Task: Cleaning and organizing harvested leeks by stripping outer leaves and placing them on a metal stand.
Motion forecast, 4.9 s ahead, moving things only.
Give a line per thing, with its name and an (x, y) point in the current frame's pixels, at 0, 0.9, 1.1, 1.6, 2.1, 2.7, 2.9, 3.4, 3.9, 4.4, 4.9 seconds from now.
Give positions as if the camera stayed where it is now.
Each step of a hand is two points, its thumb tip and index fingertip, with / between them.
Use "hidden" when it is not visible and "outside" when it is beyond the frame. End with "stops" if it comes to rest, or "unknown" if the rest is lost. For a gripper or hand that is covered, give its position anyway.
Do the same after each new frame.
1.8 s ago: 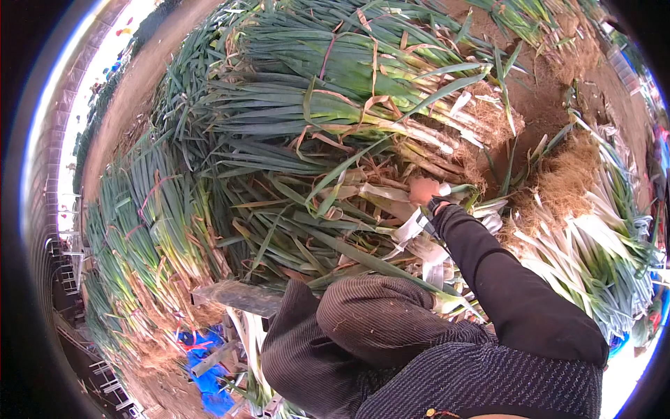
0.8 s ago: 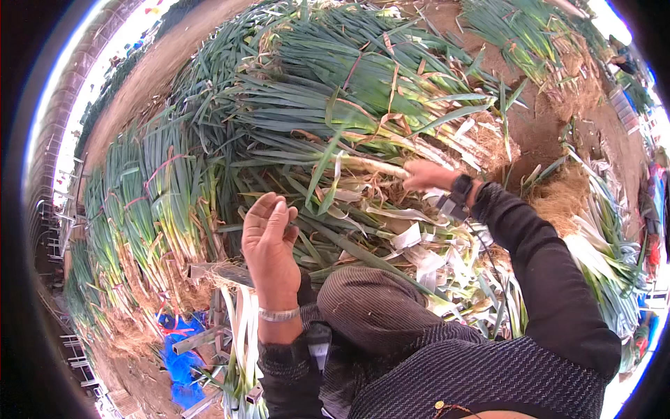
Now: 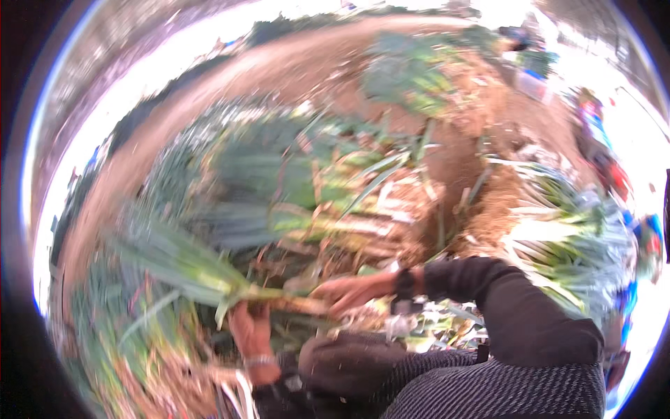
long leek with white stalk: (239, 290) (211, 300) (204, 313) (220, 294) (233, 275) (240, 286) (224, 297) (229, 294) (231, 281) (238, 296) (236, 299)
limp yellow-green leek leaf: hidden (252, 348) (302, 327) hidden hidden hidden hidden hidden hidden hidden hidden
straight green leek leaf: hidden hidden hidden hidden (189, 233) (215, 245) (240, 260) (266, 219) (277, 234) stops
long bent green leek leaf: hidden hidden hidden hidden hidden hidden hidden hidden (221, 308) (209, 290) (221, 237)
left hand: (246, 289)/(245, 281) (210, 299)/(203, 288) (192, 302)/(184, 291) (223, 279)/(210, 275) (233, 280)/(229, 277) (234, 278)/(227, 271) (219, 284)/(212, 279) (228, 281)/(217, 277) (251, 288)/(236, 276) (224, 280)/(225, 272) (228, 280)/(227, 278)
right hand: (332, 313)/(316, 296) (324, 320)/(316, 315) (375, 295)/(369, 297) (273, 298)/(255, 277) (260, 286)/(253, 273) (271, 295)/(264, 285) (298, 299)/(291, 291) (285, 278)/(270, 256) (264, 294)/(254, 280) (260, 301)/(254, 289) (270, 273)/(267, 269)

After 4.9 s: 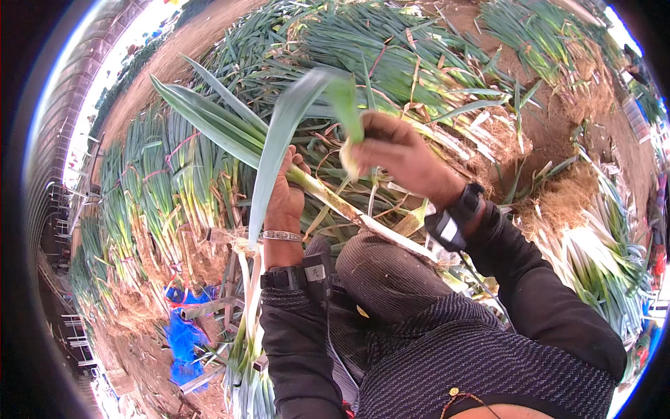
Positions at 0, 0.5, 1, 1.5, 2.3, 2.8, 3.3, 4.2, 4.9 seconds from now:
long leek with white stalk: (288, 171) (292, 166) (291, 166) (295, 154) (290, 168) (291, 172) (295, 170) (281, 163) (276, 169)
long bent green leek leaf: (304, 89) (408, 139) stops
thin pale strip of leek skin: hidden hidden hidden hidden (330, 191) (382, 224) (428, 213) hidden hidden
crumpled yellowish leek skin: hidden hidden hidden hidden hidden hidden hidden (357, 186) (344, 182)
left hand: (286, 148)/(285, 146) (294, 148)/(286, 144) (293, 147)/(288, 144) (287, 148)/(288, 136) (296, 154)/(278, 139) (299, 158)/(283, 145) (301, 157)/(281, 145) (289, 156)/(271, 152) (256, 150)/(254, 144)
right hand: (351, 147)/(347, 142) (321, 199)/(313, 169) (323, 195)/(324, 177) (327, 183)/(330, 166) (338, 191)/(341, 181) (382, 213)/(381, 210) (411, 193)/(396, 187) (364, 191)/(371, 184) (361, 197)/(363, 187)

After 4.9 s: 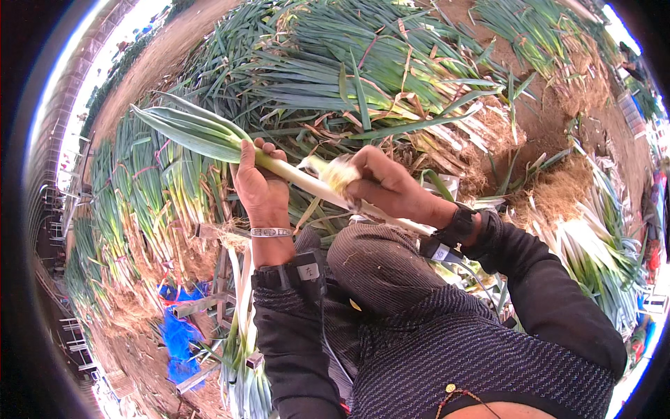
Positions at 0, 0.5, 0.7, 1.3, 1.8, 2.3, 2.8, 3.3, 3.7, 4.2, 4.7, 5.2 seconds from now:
long leek with white stalk: (264, 160) (235, 185) (207, 202) (236, 164) (231, 168) (222, 165) (220, 169) (229, 174) (227, 182) (226, 184) (230, 182) (229, 191)
crumpled yellowish leek skin: (333, 173) (401, 247) (440, 228) hidden hidden hidden hidden hidden hidden hidden hidden hidden
left hand: (242, 141)/(241, 136) (198, 169)/(200, 166) (171, 183)/(177, 181) (202, 154)/(200, 151) (206, 154)/(203, 156) (204, 155)/(196, 149) (193, 163)/(188, 150) (185, 165)/(194, 143) (185, 162)/(195, 148) (183, 155)/(190, 159) (173, 174)/(194, 168) (185, 176)/(189, 182)
right hand: (351, 188)/(353, 178) (413, 241)/(416, 230) (454, 228)/(455, 219) (305, 193)/(294, 166) (279, 186)/(277, 158) (313, 129)/(307, 139) (415, 100)/(409, 110) (342, 198)/(340, 188) (344, 212)/(346, 203) (411, 154)/(405, 146) (362, 212)/(363, 198) (367, 202)/(373, 191)

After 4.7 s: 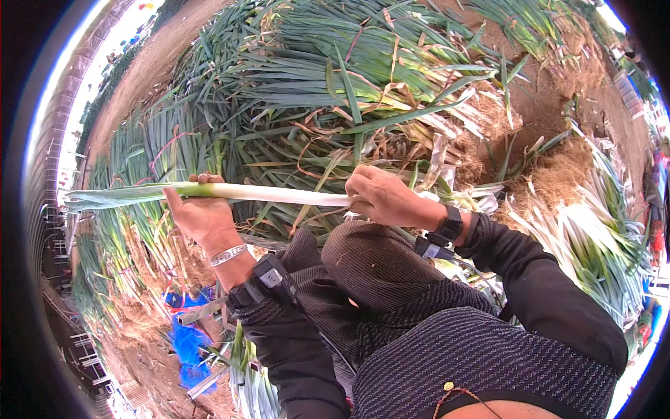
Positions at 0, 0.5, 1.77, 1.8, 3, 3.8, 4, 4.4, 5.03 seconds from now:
long leek with white stalk: (220, 190) (219, 199) (216, 210) (216, 210) (223, 202) (217, 205) (221, 200) (226, 198) (231, 197)
left hand: (164, 187)/(185, 179) (178, 186)/(182, 192) (166, 192)/(173, 197) (168, 192)/(174, 197) (219, 202)/(209, 193) (212, 203)/(198, 199) (213, 201)/(204, 198) (199, 193)/(202, 194) (196, 191)/(202, 195)
right hand: (354, 210)/(354, 195) (358, 199)/(363, 188) (367, 216)/(366, 204) (366, 216)/(365, 205) (366, 192)/(369, 187) (379, 181)/(371, 161) (371, 173)/(363, 150) (366, 157)/(365, 146) (416, 113)/(419, 95)

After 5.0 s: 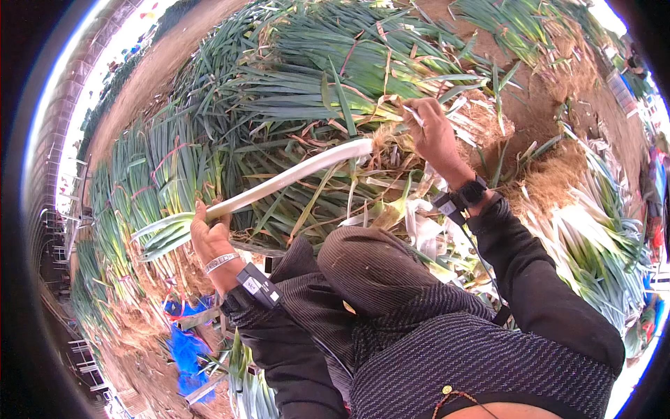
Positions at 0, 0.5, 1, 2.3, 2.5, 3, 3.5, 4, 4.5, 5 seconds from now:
long leek with white stalk: (230, 205) (219, 232) (202, 268) (207, 357) (225, 363) hidden hidden hidden hidden hidden
large bunch of peeled leeks: hidden hidden hidden (257, 340) (257, 340) (260, 337) (265, 336) (271, 341) (234, 343) (163, 315)
left hand: (197, 199)/(203, 203) (185, 216)/(191, 219) (169, 245)/(164, 257) (196, 369)/(197, 362) (214, 364)/(217, 356) (256, 351)/(265, 343) (268, 335)/(276, 326) (271, 342)/(280, 328) (229, 374)/(225, 351) (162, 363)/(154, 321)
right hand: (406, 122)/(408, 105) (372, 202)/(370, 189) (362, 232)/(363, 221) (371, 139)/(353, 112) (218, 97)/(206, 69) (271, 296)/(236, 291) (258, 313)/(239, 291) (290, 312)/(259, 302) (234, 332)/(205, 333) (215, 296)/(149, 283)

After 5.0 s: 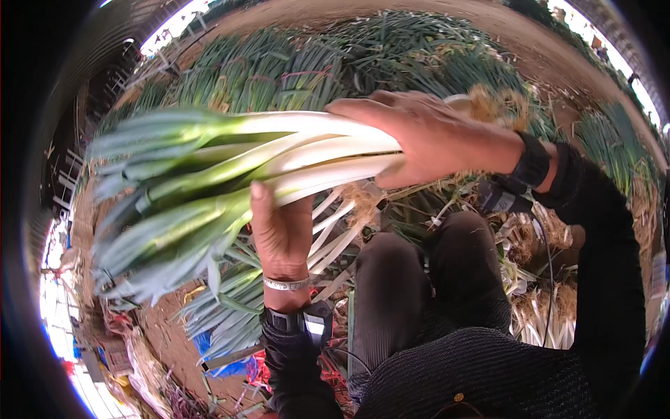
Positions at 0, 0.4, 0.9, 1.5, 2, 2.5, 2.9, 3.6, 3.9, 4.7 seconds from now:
large bunch of peeled leeks: (272, 157) (392, 98) (417, 177) (403, 167) stops
peeled leek with roots: hidden hidden hidden (293, 284) (279, 262) (275, 275) (279, 279) (303, 289) (297, 298) (296, 301)
peeled leek with roots: hidden hidden hidden (260, 265) (251, 245) (245, 251) (245, 251) (245, 251) (245, 251) (267, 260)
left hand: (252, 185)/(265, 151) (429, 118)/(420, 116) (275, 180)/(280, 172) (316, 298)/(299, 275) (292, 264)/(280, 237) (278, 290)/(272, 283) (284, 288)/(277, 278) (324, 288)/(317, 275) stops
right hand: (387, 173)/(340, 110) (468, 179)/(472, 128) (457, 226)/(454, 205) (349, 251)/(334, 243) (332, 215)/(315, 204) (339, 227)/(333, 223) (344, 237)/(335, 230) (369, 242)/(356, 239) (328, 244)/(317, 235) (340, 245)/(336, 242)

